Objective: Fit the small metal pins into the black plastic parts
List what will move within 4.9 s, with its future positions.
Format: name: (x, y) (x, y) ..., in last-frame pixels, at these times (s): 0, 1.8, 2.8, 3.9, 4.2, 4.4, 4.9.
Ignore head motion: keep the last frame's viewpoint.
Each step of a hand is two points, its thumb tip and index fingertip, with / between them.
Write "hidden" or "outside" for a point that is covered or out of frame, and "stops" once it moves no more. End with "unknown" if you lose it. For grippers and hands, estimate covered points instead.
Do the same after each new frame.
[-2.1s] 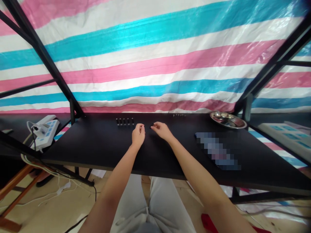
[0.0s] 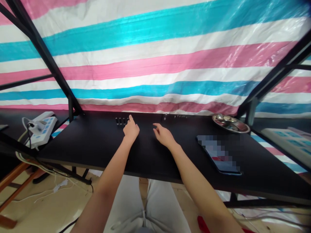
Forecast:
small metal pin: hidden (155, 129) (154, 126) (152, 129) (152, 129) (164, 118) (162, 118)
left hand: (136, 125)/(130, 115) (149, 126)/(148, 131) (145, 123)/(144, 131) (147, 124)/(146, 132) (143, 123)/(145, 131) (141, 123)/(144, 130) (143, 124)/(146, 131)

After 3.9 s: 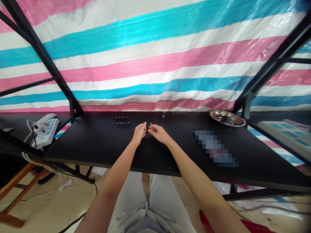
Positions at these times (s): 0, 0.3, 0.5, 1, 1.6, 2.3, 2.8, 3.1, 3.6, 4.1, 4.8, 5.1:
small metal pin: (151, 126) (150, 126) (162, 115) (160, 116) (163, 116) stops
small metal pin: (128, 123) (128, 123) (128, 123) (128, 123) (128, 123) (128, 123) (128, 123) (128, 123) (135, 122) (142, 122) (153, 125) (153, 125)
black plastic sleeve: (128, 120) (128, 120) (128, 120) (128, 120) (128, 120) (128, 120) (128, 120) (128, 120) (133, 121) (138, 121) (148, 124) (148, 124)
left hand: (146, 122)/(145, 130) (142, 121)/(144, 128) (140, 121)/(143, 127) (142, 122)/(145, 128) (142, 122)/(146, 129) (142, 122)/(146, 129) (141, 123)/(144, 129) (139, 125)/(137, 121) (131, 122)/(126, 114) (137, 121)/(138, 120) (147, 125)/(149, 124) (147, 125)/(148, 127)
right hand: (148, 131)/(148, 130) (150, 126)/(152, 126) (159, 117)/(161, 117) (160, 116)/(161, 117) (163, 119)/(163, 118) (162, 118)/(163, 118) (164, 121)/(165, 118) (162, 120)/(165, 119) (157, 122)/(157, 121) (155, 122)/(154, 121) stops

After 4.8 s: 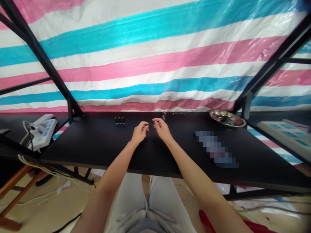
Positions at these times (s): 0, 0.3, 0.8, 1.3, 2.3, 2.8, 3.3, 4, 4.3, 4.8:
small metal pin: (153, 126) (153, 126) (151, 126) (151, 121) (149, 128) (160, 119) (163, 118) stops
left hand: (147, 126)/(149, 125) (147, 126)/(148, 128) (145, 123)/(144, 131) (146, 124)/(144, 125) (147, 126)/(148, 125) (146, 129)/(149, 128) (147, 129)/(149, 129) (146, 129)/(149, 128) (137, 125)/(131, 114) (132, 124)/(120, 117)
right hand: (155, 122)/(152, 121) (154, 122)/(152, 121) (153, 122)/(151, 121) (157, 121)/(155, 119) (150, 129)/(151, 130) (160, 120)/(160, 121) (162, 121)/(161, 121) (163, 121)/(164, 121) (164, 122)/(166, 119) (165, 119)/(165, 119)

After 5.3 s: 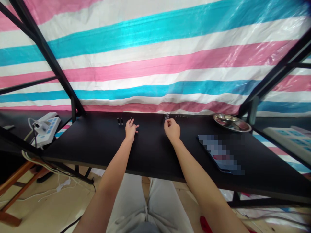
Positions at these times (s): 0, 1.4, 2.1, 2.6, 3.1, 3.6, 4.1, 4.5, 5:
small metal pin: hidden hidden (154, 126) (148, 130) (164, 125) (167, 123) stops
black plastic sleeve: (131, 120) (150, 128) (149, 126) (142, 123) (145, 124) (148, 126) (151, 127) (161, 123) (163, 124)
left hand: (136, 125)/(131, 118) (152, 131)/(154, 127) (152, 128)/(151, 125) (146, 122)/(143, 124) (144, 121)/(141, 124) (144, 122)/(142, 124) (153, 129)/(153, 127) (162, 125)/(160, 123) (163, 125)/(162, 125)
right hand: (166, 122)/(166, 122) (153, 125)/(151, 128) (156, 122)/(154, 124) (148, 134)/(147, 135) (163, 127)/(163, 127) (167, 124)/(167, 126) (167, 125)/(167, 125) (167, 125)/(169, 125) (168, 127)/(170, 127)

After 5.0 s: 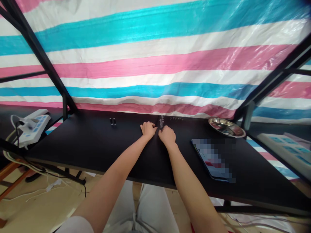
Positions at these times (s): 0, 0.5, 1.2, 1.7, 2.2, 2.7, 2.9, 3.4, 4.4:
small metal pin: (115, 124) (115, 124) hidden hidden hidden (145, 126) (145, 126) (146, 127) (143, 128)
black plastic sleeve: (115, 121) (115, 121) hidden hidden (123, 122) (142, 125) (141, 125) (142, 125) (138, 126)
left hand: (157, 127)/(156, 127) (151, 131)/(151, 125) (121, 126)/(116, 117) (122, 125)/(118, 118) (124, 124)/(125, 120) (138, 125)/(139, 124) (142, 127)/(140, 125) (143, 128)/(143, 127) (142, 126)/(139, 127)
right hand: (161, 130)/(163, 130) (158, 129)/(158, 131) (146, 133)/(146, 136) (146, 133)/(146, 137) (145, 133)/(146, 136) (145, 126)/(144, 125) (146, 125)/(145, 125) (146, 124)/(144, 125) (142, 132)/(143, 131)

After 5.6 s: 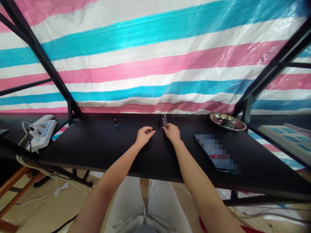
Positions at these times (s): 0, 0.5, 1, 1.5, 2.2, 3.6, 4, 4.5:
black plastic sleeve: (152, 130) (159, 125) (159, 126) (160, 126) hidden hidden hidden hidden
small metal pin: (117, 126) (117, 126) (117, 126) (117, 126) (117, 126) hidden (145, 128) (147, 128)
black plastic sleeve: (116, 122) (116, 122) (116, 122) (116, 122) (116, 122) (133, 123) (142, 126) (142, 126)
left hand: (154, 131)/(154, 129) (161, 126)/(160, 125) (160, 128)/(159, 126) (161, 127)/(159, 125) (149, 128)/(149, 127) (134, 120)/(136, 122) (144, 127)/(146, 126) (144, 126)/(144, 126)
right hand: (164, 127)/(164, 128) (164, 128)/(165, 128) (164, 128)/(165, 128) (164, 128)/(165, 128) (164, 128)/(165, 128) (148, 130)/(148, 132) stops

